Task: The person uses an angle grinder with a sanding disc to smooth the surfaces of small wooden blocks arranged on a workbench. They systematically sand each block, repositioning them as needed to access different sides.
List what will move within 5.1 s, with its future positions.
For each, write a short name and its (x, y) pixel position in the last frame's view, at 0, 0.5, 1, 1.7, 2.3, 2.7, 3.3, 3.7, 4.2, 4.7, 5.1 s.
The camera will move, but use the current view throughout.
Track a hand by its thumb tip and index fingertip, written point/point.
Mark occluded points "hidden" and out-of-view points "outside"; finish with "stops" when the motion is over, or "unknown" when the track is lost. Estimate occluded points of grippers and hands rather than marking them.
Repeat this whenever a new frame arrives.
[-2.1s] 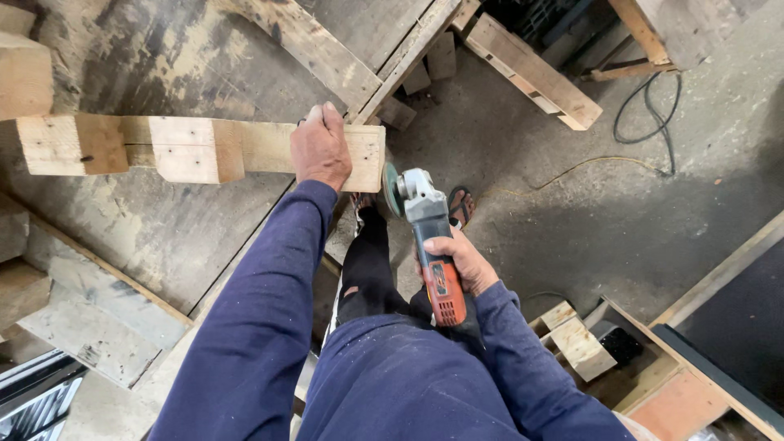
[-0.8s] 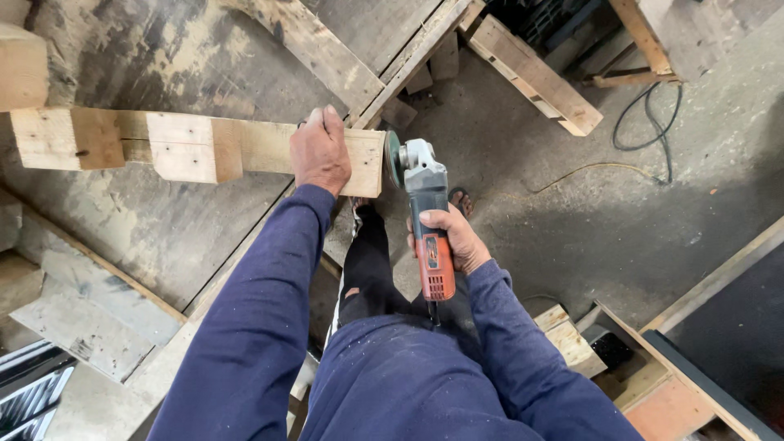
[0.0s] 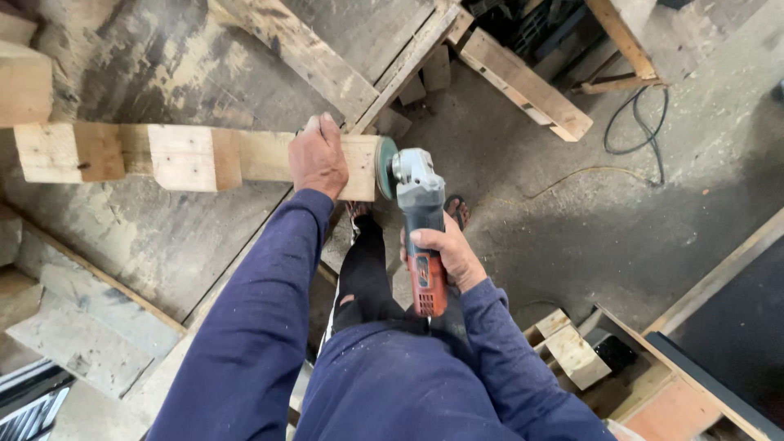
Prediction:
orange and grey angle grinder: (423, 229) (419, 251) (421, 254) (427, 253) (423, 228) (423, 227) (417, 244) (414, 223) (419, 229) (415, 224) (413, 265)
wooden plank with three blocks: (208, 157) (212, 159) (210, 159) (204, 155) stops
right hand: (416, 233)/(409, 215) (412, 253)/(412, 238) (413, 259)/(408, 235) (423, 254)/(417, 252) (419, 223)/(409, 224) (418, 226)/(409, 222) (414, 247)/(404, 240) (411, 229)/(403, 219) (412, 229)/(406, 226) (413, 223)/(404, 217) (410, 262)/(407, 255)

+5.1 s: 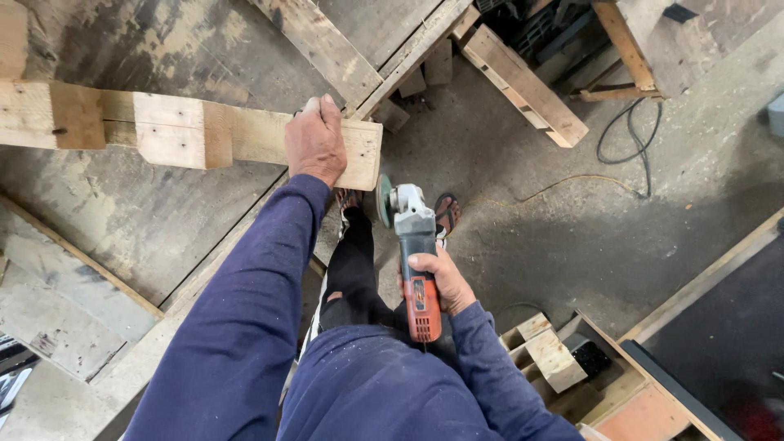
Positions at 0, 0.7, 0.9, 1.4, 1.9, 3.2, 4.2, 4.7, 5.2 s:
orange and grey angle grinder: (416, 260) (412, 256) (420, 247) (450, 234) (457, 213) (468, 243) (437, 266) (427, 268) (427, 269)
wooden plank with three blocks: (198, 132) (205, 128) (201, 122) (214, 119) (229, 142) (243, 54) (282, 79) (288, 80) (292, 79)
left hand: (329, 95)/(328, 114) (334, 96)/(331, 114) (320, 94)/(323, 102) (236, 139)/(259, 85) (238, 173)/(245, 99) (306, 97)/(227, 0) (403, 98)/(388, 118) (416, 93)/(399, 112) (417, 90)/(402, 108)
right hand: (415, 255)/(410, 249) (410, 253)/(400, 249) (416, 245)/(413, 237) (447, 236)/(436, 230) (459, 209)/(444, 210) (470, 245)/(452, 237) (438, 271)/(419, 261) (428, 265)/(413, 254) (429, 270)/(418, 258)

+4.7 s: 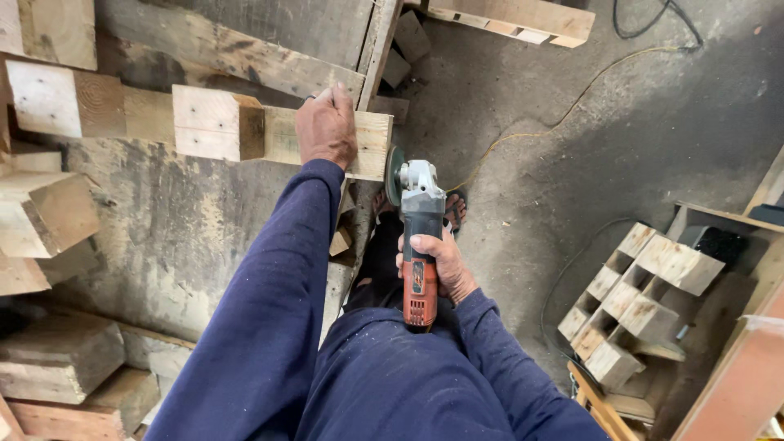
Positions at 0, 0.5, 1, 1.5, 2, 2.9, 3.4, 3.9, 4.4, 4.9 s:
orange and grey angle grinder: (421, 241) (422, 242) (424, 239) (428, 218) (427, 217) (427, 211) (421, 222) (420, 214) (421, 200) (421, 209)
right hand: (417, 238)/(407, 232) (420, 243)/(413, 234) (419, 231)/(409, 225) (424, 215)/(417, 213) (426, 208)/(416, 205) (424, 205)/(412, 210) (417, 221)/(410, 215) (416, 212)/(406, 198) (417, 201)/(409, 196) (413, 203)/(408, 198)

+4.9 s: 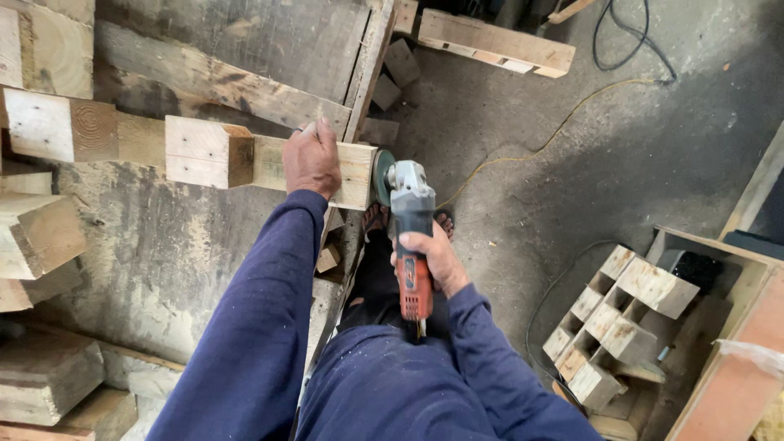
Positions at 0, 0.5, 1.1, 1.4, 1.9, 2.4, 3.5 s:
orange and grey angle grinder: (413, 238) (408, 244) (403, 249) (403, 254) (410, 239) (408, 228) (415, 259)
right hand: (404, 234)/(400, 226) (404, 245)/(399, 236) (397, 249)/(393, 237) (397, 253)/(394, 241) (403, 236)/(397, 229) (403, 227)/(395, 231) (412, 258)/(404, 249)

